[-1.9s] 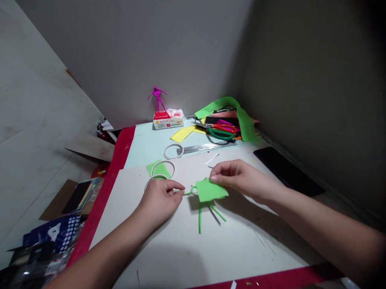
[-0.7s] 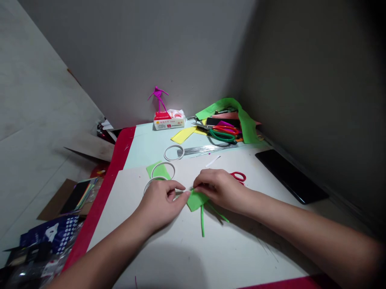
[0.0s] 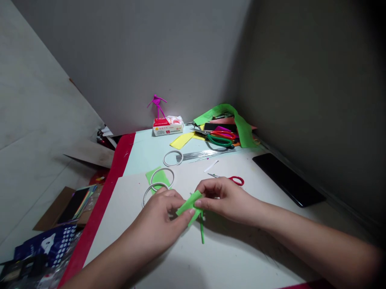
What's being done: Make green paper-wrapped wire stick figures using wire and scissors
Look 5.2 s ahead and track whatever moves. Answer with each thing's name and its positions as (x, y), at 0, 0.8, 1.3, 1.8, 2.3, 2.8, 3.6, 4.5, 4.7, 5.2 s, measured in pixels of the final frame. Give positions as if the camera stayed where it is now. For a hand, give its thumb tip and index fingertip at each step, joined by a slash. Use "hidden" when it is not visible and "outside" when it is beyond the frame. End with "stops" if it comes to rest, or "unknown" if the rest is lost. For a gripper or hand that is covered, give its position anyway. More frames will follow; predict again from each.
green crepe paper piece: (190, 206) (192, 202) (194, 208) (192, 207) (207, 209) (211, 234) (209, 225) (200, 207) stops
left hand: (195, 207)/(189, 224) (202, 211)/(199, 221) (201, 209)/(198, 227) (199, 205)/(199, 225) (188, 200)/(194, 195) (188, 203)/(196, 200) (201, 220)/(197, 201) (198, 213)/(195, 193) (189, 208)/(195, 196) (188, 211)/(196, 203)
right hand: (194, 204)/(199, 204) (196, 200)/(203, 203) (199, 204)/(202, 205) (209, 181)/(206, 181) (206, 198)/(210, 199) (213, 222)/(209, 224) (212, 215)/(211, 212) (201, 197)/(201, 201) stops

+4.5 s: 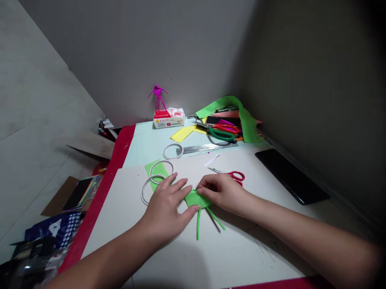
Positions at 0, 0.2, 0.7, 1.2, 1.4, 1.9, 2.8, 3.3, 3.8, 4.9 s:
green crepe paper piece: (197, 200) (196, 201) (196, 201) (194, 198) (195, 204) (197, 210) (177, 177) (186, 188) (184, 191) (207, 190)
small red-handled scissors: (231, 176) (231, 176) (231, 176) (231, 176) (231, 176) (231, 176) (221, 172) (200, 191) (200, 194) (222, 166)
left hand: (195, 206)/(193, 186) (186, 200)/(193, 189) (185, 203)/(193, 196) (185, 200)/(192, 204) (191, 203)/(199, 208) (198, 204)/(190, 227) (179, 177)/(183, 185) (189, 184)/(193, 198) (191, 201)/(193, 208) (182, 243)/(183, 256)
right hand: (199, 191)/(199, 194) (200, 192)/(198, 194) (201, 190)/(197, 194) (197, 194)/(198, 194) (196, 196)/(198, 197) (196, 198)/(197, 201) (230, 175)/(230, 175) (212, 193)/(208, 190) (211, 192)/(210, 191) (212, 180)/(218, 165)

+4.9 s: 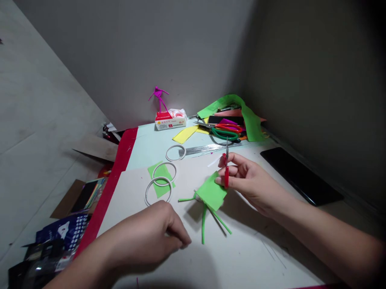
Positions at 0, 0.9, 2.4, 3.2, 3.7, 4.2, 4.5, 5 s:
green crepe paper piece: (212, 192) (211, 232) (171, 175) (177, 179) stops
small red-handled scissors: (227, 167) (209, 198) (201, 218) (204, 216) stops
left hand: (187, 247)/(189, 261) (208, 242)/(208, 255) (179, 176)/(185, 199) (183, 182)/(190, 206) (184, 180)/(181, 210) (181, 179)/(182, 208) (183, 180)/(184, 208) (183, 182)/(186, 209)
right hand: (216, 182)/(222, 166) (212, 218)/(209, 194) (198, 243)/(216, 249) (197, 237)/(214, 244) (197, 236)/(212, 247) (198, 228)/(214, 244) (197, 231)/(213, 244) (202, 239)/(219, 246)

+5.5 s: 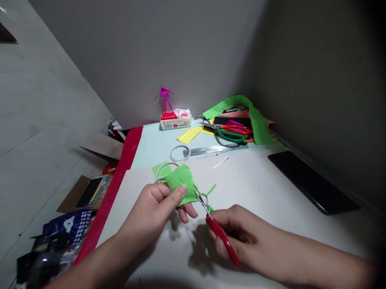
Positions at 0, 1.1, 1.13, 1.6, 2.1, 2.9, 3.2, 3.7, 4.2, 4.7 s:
green crepe paper piece: (182, 184) (184, 185) (184, 185) (187, 188) (187, 188) (185, 186) (187, 188) (183, 188) (187, 191) (191, 193)
left hand: (188, 187)/(193, 213) (191, 187)/(194, 209) (191, 188)/(195, 208) (195, 191)/(199, 213) (196, 190)/(201, 215) (194, 188)/(198, 214) (196, 191)/(200, 215) (191, 191)/(194, 215) (197, 193)/(201, 219) (202, 197)/(209, 220)
right hand: (210, 246)/(228, 255) (208, 244)/(226, 256) (207, 244)/(225, 256) (203, 240)/(224, 250) (202, 238)/(225, 248) (203, 233)/(225, 247) (205, 239)/(223, 248) (204, 236)/(230, 251) (207, 239)/(224, 249) (203, 236)/(216, 244)

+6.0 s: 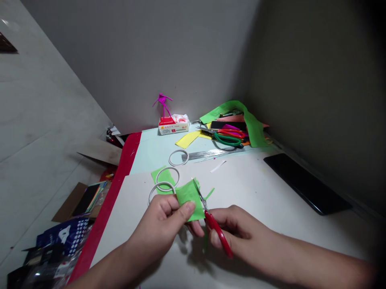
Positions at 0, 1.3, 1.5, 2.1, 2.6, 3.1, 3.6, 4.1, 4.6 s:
green crepe paper piece: (190, 200) (203, 218) (208, 232) (210, 213) (206, 210) (202, 202) (203, 202) (200, 203) (179, 187)
small red-handled scissors: (209, 218) (235, 186) (227, 197) (258, 190) (258, 200) (230, 184) (232, 185) (228, 188) (216, 209)
left hand: (202, 202)/(204, 234) (212, 220)/(213, 249) (213, 231)/(214, 264) (194, 191)/(217, 233) (203, 212)/(206, 229) (202, 208)/(203, 224) (210, 217)/(210, 230) (210, 207)/(212, 230) (186, 190)/(190, 210)
right hand: (202, 234)/(204, 246) (215, 202)/(215, 189) (213, 215)/(214, 195) (223, 200)/(232, 183) (224, 201)/(232, 186) (214, 197)/(221, 181) (212, 201)/(223, 184) (210, 206)/(222, 187) (210, 227)/(232, 233)

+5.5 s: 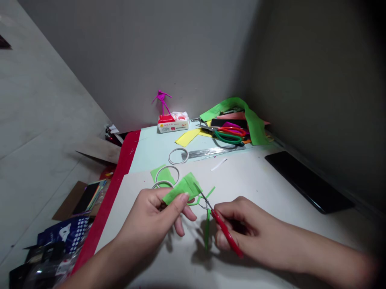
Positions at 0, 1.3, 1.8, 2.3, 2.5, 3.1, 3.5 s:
left hand: (190, 195)/(194, 216) (190, 197)/(192, 229) (193, 199)/(192, 234) (195, 201)/(195, 236) (194, 201)/(193, 235) (193, 199)/(190, 236) (194, 200)/(190, 240)
right hand: (214, 240)/(235, 244) (217, 248)/(235, 245) (217, 248)/(235, 244) (216, 245)/(235, 243) (214, 245)/(236, 242) (214, 248)/(237, 243) (216, 248)/(235, 244)

